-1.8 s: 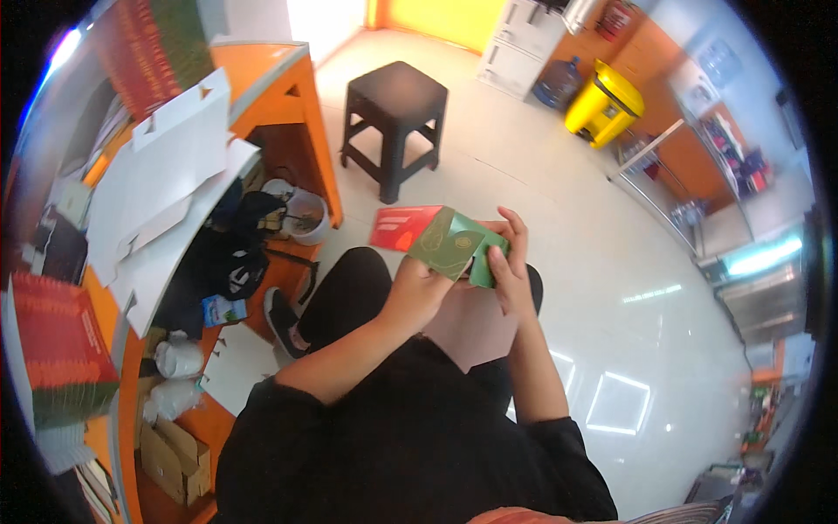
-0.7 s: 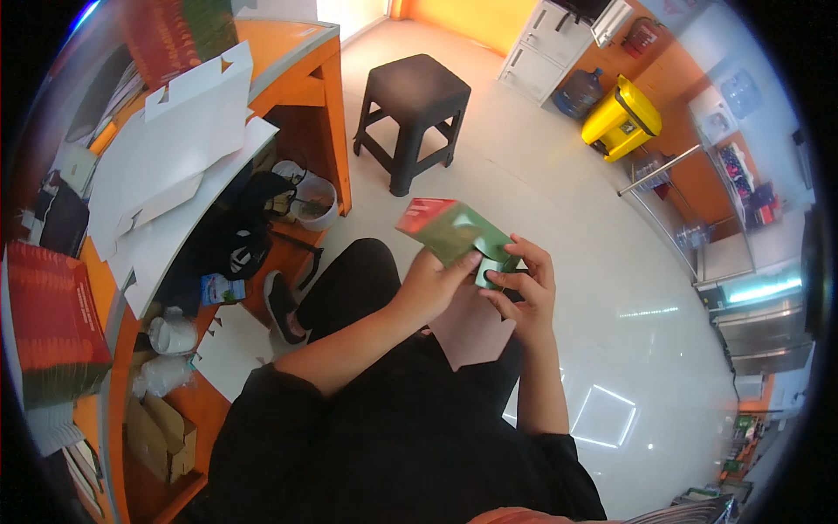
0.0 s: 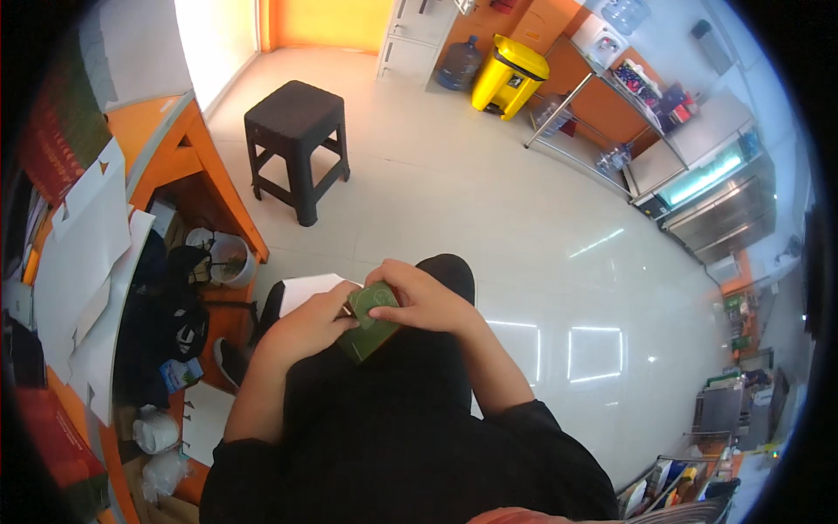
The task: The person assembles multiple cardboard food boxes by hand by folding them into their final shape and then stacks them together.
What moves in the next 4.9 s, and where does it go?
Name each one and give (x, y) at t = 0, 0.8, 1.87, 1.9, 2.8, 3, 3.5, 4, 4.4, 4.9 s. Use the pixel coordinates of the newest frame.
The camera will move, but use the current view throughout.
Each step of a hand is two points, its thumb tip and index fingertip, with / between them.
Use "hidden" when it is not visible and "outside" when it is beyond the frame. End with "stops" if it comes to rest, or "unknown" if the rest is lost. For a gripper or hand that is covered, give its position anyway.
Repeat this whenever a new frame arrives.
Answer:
red and green cardboard food box: (354, 312) (405, 282) (315, 264) (308, 267) (385, 184) (465, 144) (516, 231) (416, 280) (424, 272) (434, 271)
stack of nested food boxes: hidden hidden hidden hidden hidden (103, 356) (396, 296) (399, 325) (401, 325) (406, 325)
left hand: (361, 322)/(367, 296) (405, 317)/(411, 287) (254, 390)/(255, 388) (231, 398)/(226, 396) unknown
right hand: (379, 310)/(376, 287) (447, 274)/(451, 273) (297, 226)/(277, 229) (294, 225)/(274, 228) (421, 193)/(388, 197) (502, 184)/(468, 168) (583, 234)/(570, 215) (490, 251)/(475, 220) (488, 246)/(478, 215) (500, 245)/(486, 218)

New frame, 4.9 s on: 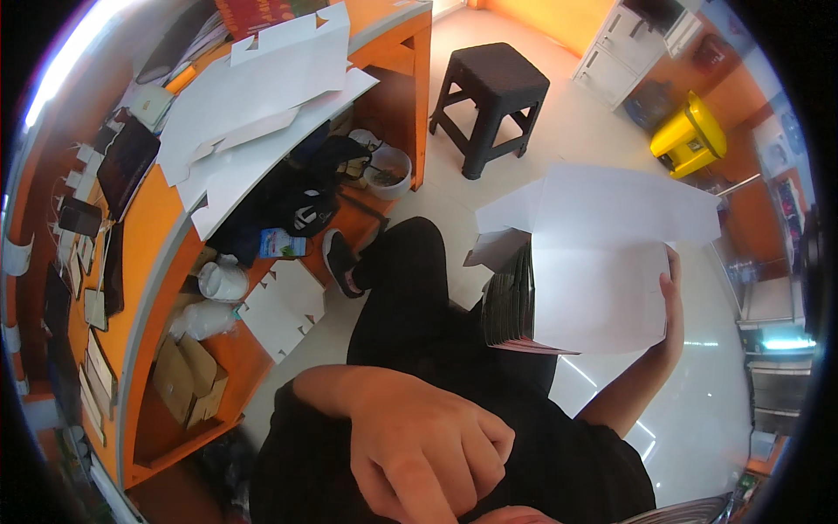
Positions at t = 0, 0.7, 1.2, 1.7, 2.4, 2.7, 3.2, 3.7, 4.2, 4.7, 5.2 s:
red and green cardboard food box: (598, 269) (607, 274) (617, 271) (634, 275) (633, 288) (582, 267) (577, 250) (562, 265) (560, 256) (566, 256) (555, 248)
stack of nested food boxes: (550, 304) (555, 303) (574, 301) (594, 304) (601, 307) (570, 288) (557, 288) (549, 295) (548, 289) (552, 286) (556, 277)
left hand: outside outside (515, 365)/(537, 282) (543, 338)/(561, 274) (551, 352)/(574, 297) (511, 335)/(512, 299) (473, 338)/(486, 302) (476, 327)/(488, 310) (474, 329)/(484, 307) (485, 323)/(490, 308) (558, 344)/(598, 326)
right hand: (664, 275)/(656, 248) (668, 276)/(665, 249) (674, 269)/(661, 253) (687, 284)/(681, 270) (701, 293)/(690, 283) (657, 308)/(649, 284) (603, 340)/(619, 322) (601, 341)/(612, 334) (611, 339)/(618, 332) (615, 332)/(620, 326) (566, 354)/(593, 339)

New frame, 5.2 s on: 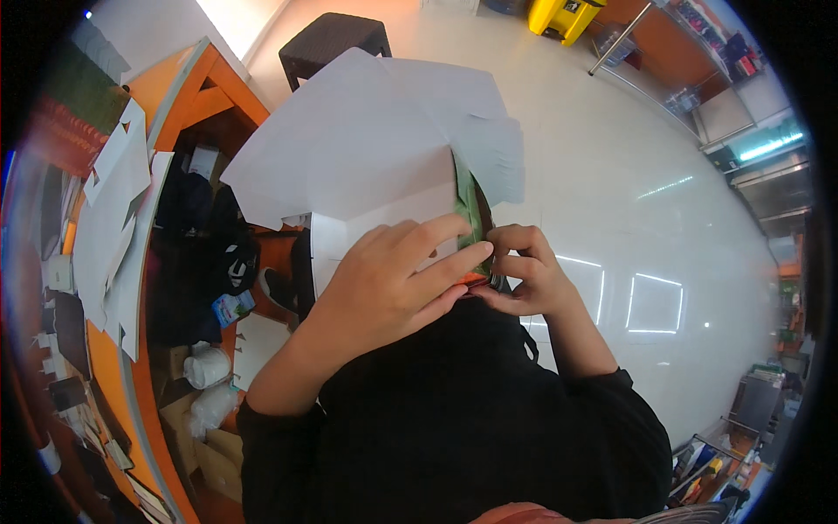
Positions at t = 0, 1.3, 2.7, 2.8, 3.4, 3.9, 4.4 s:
red and green cardboard food box: (386, 196) (390, 217) hidden hidden hidden hidden hidden
stack of nested food boxes: (412, 223) (427, 235) (449, 215) (449, 214) (433, 237) stops
left hand: (447, 293)/(476, 254) (445, 326)/(482, 305) (364, 158)/(389, 168) (364, 161)/(390, 166) (366, 167)/(385, 171) (383, 167)/(397, 172) (382, 178)/(408, 177)
right hand: (478, 293)/(492, 265) (522, 213)/(552, 190) (514, 121)/(511, 103) (492, 116)/(472, 111) (496, 158)/(480, 174) (515, 178)/(496, 176) (490, 184)/(470, 186)

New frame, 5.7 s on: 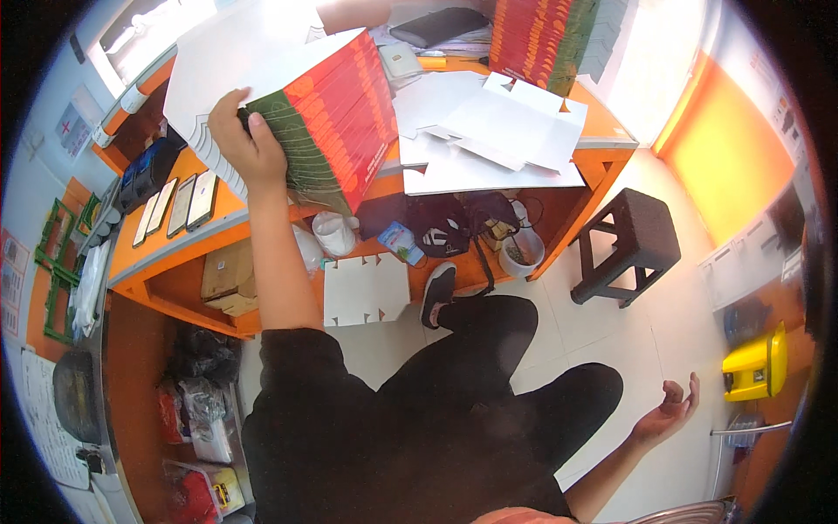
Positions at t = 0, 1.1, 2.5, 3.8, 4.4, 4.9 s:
red and green cardboard food box with white inside: (498, 124) (623, 285) (557, 322) (568, 320) (553, 302) (602, 361)
left hand: (259, 111)/(254, 98) (561, 329)/(579, 329) (580, 301)/(594, 303) (615, 332)/(630, 328) (599, 325)/(614, 317) (616, 392)/(629, 367)
right hand: (689, 404)/(694, 381) (676, 404)/(671, 366) (628, 405)/(639, 396) (635, 421)/(648, 420) (613, 418)/(623, 413) (617, 422)/(628, 407)

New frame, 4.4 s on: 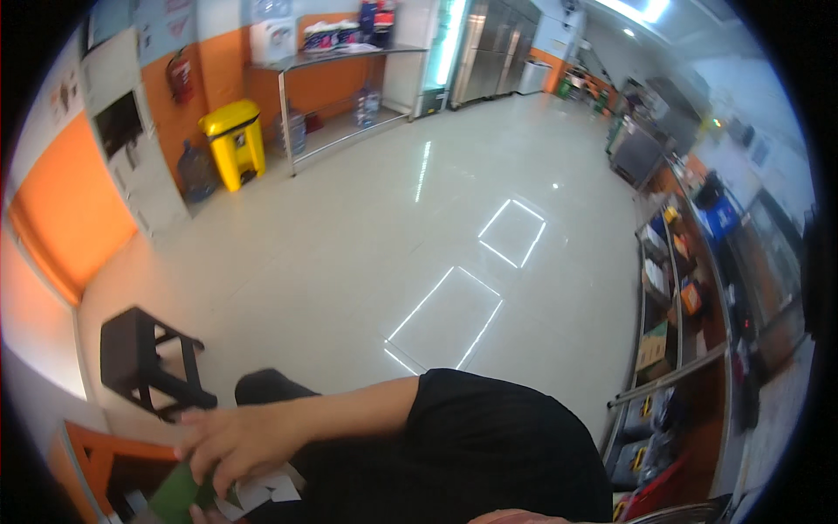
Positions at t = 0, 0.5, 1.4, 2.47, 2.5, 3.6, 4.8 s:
red and green cardboard food box with white inside: (209, 491) (206, 462) (257, 403) (252, 416) (252, 415) (252, 406) (252, 482)
left hand: (193, 489)/(181, 468) (230, 460)/(206, 443) (291, 429)/(262, 411) (290, 432)/(244, 414) (288, 432)/(242, 414) (262, 491)/(231, 458) (252, 461)/(212, 443)
right hand: (243, 486)/(231, 492) (253, 447)/(231, 455) (267, 375)/(252, 351) (270, 417)/(267, 412) (267, 415)/(264, 411) (262, 326)/(259, 330) (280, 488)/(226, 435)

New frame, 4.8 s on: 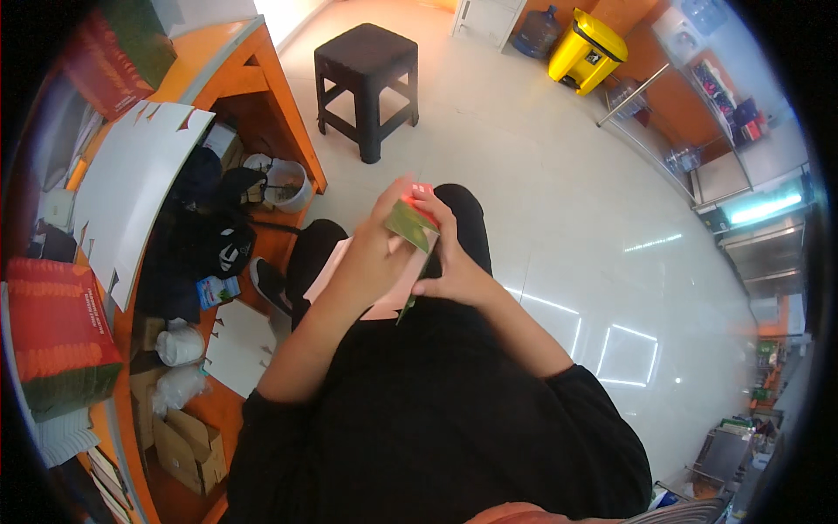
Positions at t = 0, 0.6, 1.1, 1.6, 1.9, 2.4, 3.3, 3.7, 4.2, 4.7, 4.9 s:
red and green cardboard food box with white inside: (393, 255) (375, 229) (373, 241) (436, 217) (549, 169) (613, 194) (638, 290) (616, 154) (564, 116) (527, 157) (444, 90)
left hand: (421, 244)/(413, 191) (402, 254)/(409, 210) (370, 280)/(365, 217) outside outside/(92, 501) (243, 344)/(285, 291) (325, 223)/(315, 230) (287, 293)/(276, 307) (278, 297)/(265, 278) (252, 276)/(253, 264) (293, 240)/(283, 222)
right hand: (409, 289)/(424, 201) (406, 245)/(427, 160) (423, 256)/(434, 208) (544, 231)/(557, 189) (651, 246)/(646, 213) (687, 285)/(689, 246) (716, 361)/(724, 319) (710, 235)/(703, 191) (674, 162)/(660, 126) (540, 118)/(564, 108) (429, 140)/(447, 88)

